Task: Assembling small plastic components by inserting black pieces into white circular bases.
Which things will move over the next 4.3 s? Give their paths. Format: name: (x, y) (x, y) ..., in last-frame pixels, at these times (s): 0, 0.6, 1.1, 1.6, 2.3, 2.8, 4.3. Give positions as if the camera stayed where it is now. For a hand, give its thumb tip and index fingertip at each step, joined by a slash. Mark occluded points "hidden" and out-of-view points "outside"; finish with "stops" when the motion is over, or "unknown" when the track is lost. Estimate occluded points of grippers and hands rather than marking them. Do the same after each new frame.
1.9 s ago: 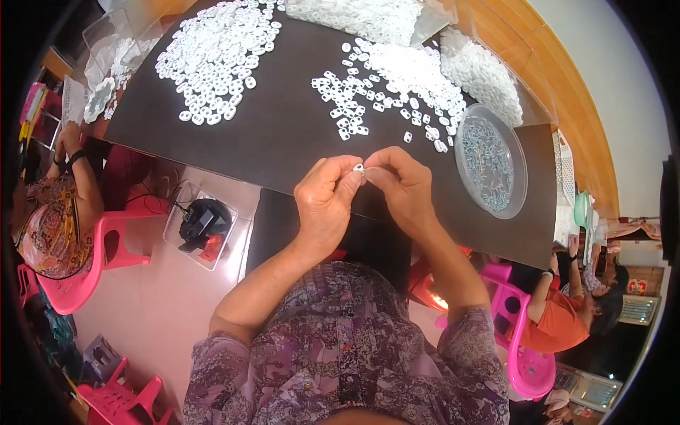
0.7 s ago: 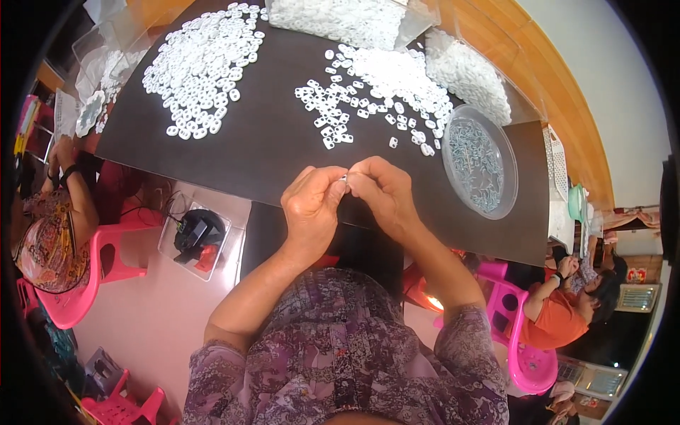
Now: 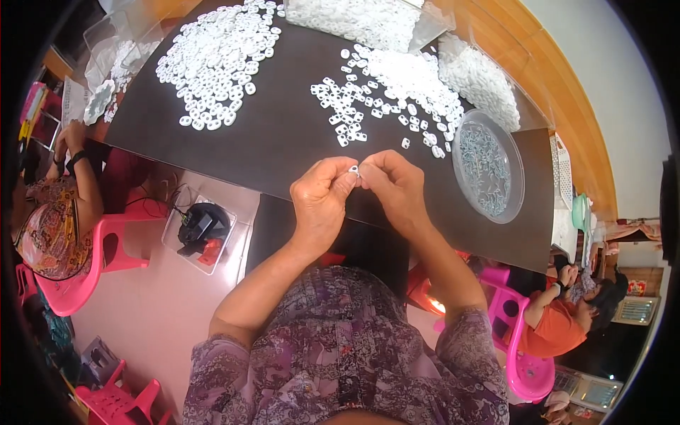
white oval plastic base: (438, 152) (438, 152) (438, 152) (419, 154) (392, 172) (382, 175) (363, 175)
right hand: (366, 169)/(364, 173) (418, 150)/(418, 143) (438, 141)/(437, 130) (413, 158)/(415, 151) (385, 171)/(379, 160) (377, 172)/(371, 159) (371, 175)/(368, 165)

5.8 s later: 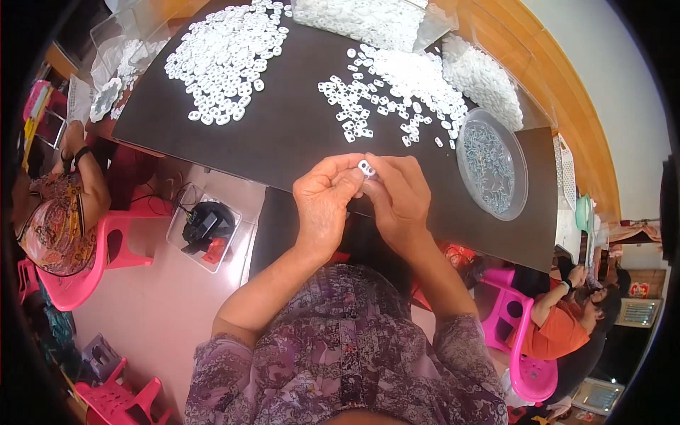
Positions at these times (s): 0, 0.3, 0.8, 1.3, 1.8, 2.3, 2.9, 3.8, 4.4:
white oval plastic base: (365, 168) (367, 168) (374, 168) (370, 173) (365, 170) (367, 177) (434, 148) hidden hidden
left hand: (358, 170)/(362, 159) (360, 164)/(364, 157) (366, 168)/(370, 158) (365, 173)/(366, 158) (354, 169)/(359, 158) (357, 174)/(361, 167) (375, 171)/(380, 156) (393, 148)/(395, 144) (400, 152)/(396, 158)
right hand: (372, 178)/(372, 156) (372, 178)/(374, 155) (379, 179)/(384, 161) (369, 180)/(378, 163) (361, 177)/(373, 161) (363, 179)/(375, 167) (445, 153)/(448, 145) (496, 124)/(496, 119) (481, 161)/(480, 158)

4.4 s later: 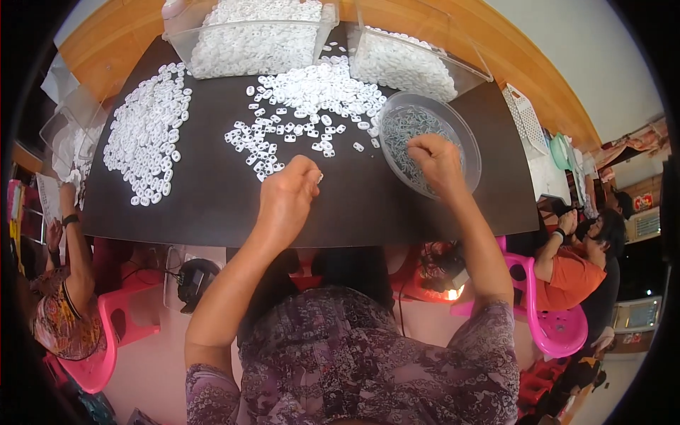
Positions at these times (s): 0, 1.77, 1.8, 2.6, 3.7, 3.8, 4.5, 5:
small white plastic insert: (320, 177) (320, 199) (320, 198) (297, 206) (292, 207) (293, 206) (289, 204) (289, 198)
small metal spring clip: hidden hidden hidden (307, 205) hidden hidden (294, 207) (297, 196)
left hand: (315, 174)/(314, 181) (321, 198)/(322, 193) (322, 196)/(322, 191) (302, 207)/(304, 205) (293, 208)/(294, 207) (293, 209)/(292, 207) (288, 206)/(291, 200) (286, 202)/(290, 189)
right hand: (412, 148)/(412, 145) (409, 155)/(412, 154) (405, 158)/(407, 154) (314, 207)/(313, 195) (301, 207)/(301, 198) (301, 208)/(300, 197) (297, 202)/(296, 201) (340, 130)/(339, 127)

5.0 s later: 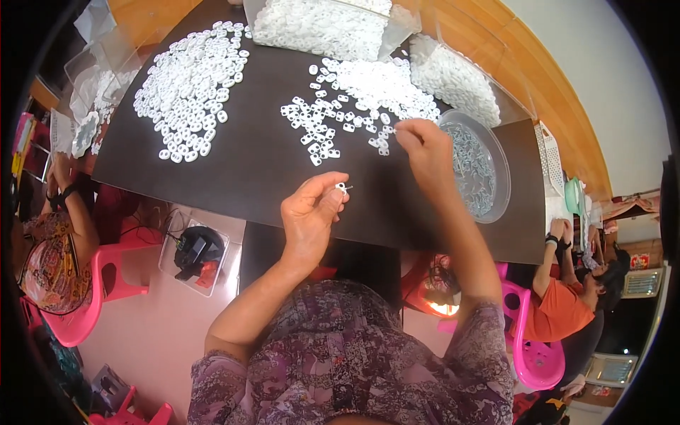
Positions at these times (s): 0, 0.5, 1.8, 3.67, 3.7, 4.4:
small white plastic insert: (341, 187) (340, 187) (336, 192) (332, 198) (332, 198) (339, 200)
white oval plastic base: hidden hidden (346, 183) (337, 193) stops
right hand: (399, 132)/(398, 129) (388, 121)/(396, 118) (354, 182)/(350, 175) (346, 192)/(343, 186) (346, 193)/(342, 186) (340, 206)/(345, 186)

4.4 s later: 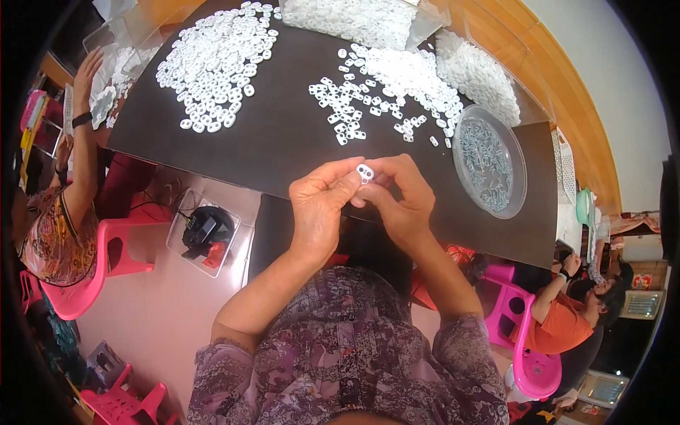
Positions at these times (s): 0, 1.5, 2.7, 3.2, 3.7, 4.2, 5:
small white plastic insert: hidden hidden hidden hidden (388, 134) (385, 153) hidden
left hand: (358, 172)/(362, 161) (362, 180)/(366, 167) (368, 155)/(370, 143) (387, 130)/(391, 128) (381, 131)/(381, 125) (382, 156)/(381, 150) (391, 173)/(393, 179)
right hand: (363, 187)/(370, 166) (368, 189)/(378, 172) (499, 79)/(498, 75) (491, 74)/(495, 69) (435, 143)/(434, 134) (390, 160)/(386, 159) (495, 175)/(494, 171)

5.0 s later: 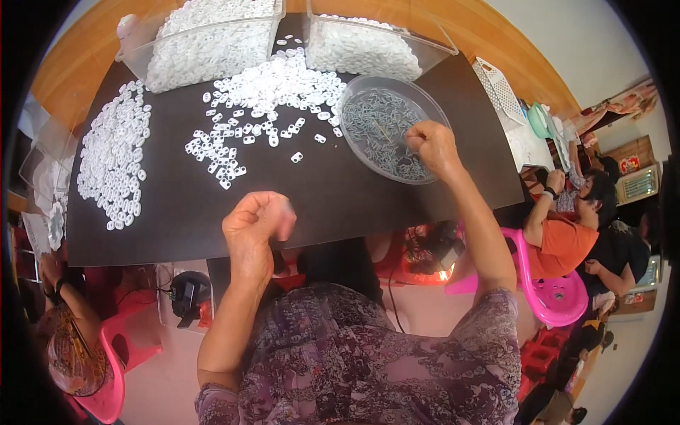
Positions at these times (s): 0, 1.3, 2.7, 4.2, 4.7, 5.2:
small white plastic insert: hidden (285, 201) (266, 211) (253, 199) (258, 197) (256, 195)
small metal spring clip: hidden hidden (276, 210) (260, 195) (265, 193) (263, 190)
left hand: (277, 197)/(284, 201) (283, 199)/(287, 197) (267, 210)/(271, 212) (253, 199)/(256, 194) stops
right hand: (414, 138)/(412, 134) (333, 178)/(329, 173) (282, 213)/(279, 198) (307, 143)/(305, 139) (277, 141)/(285, 140) (279, 150)/(286, 153)

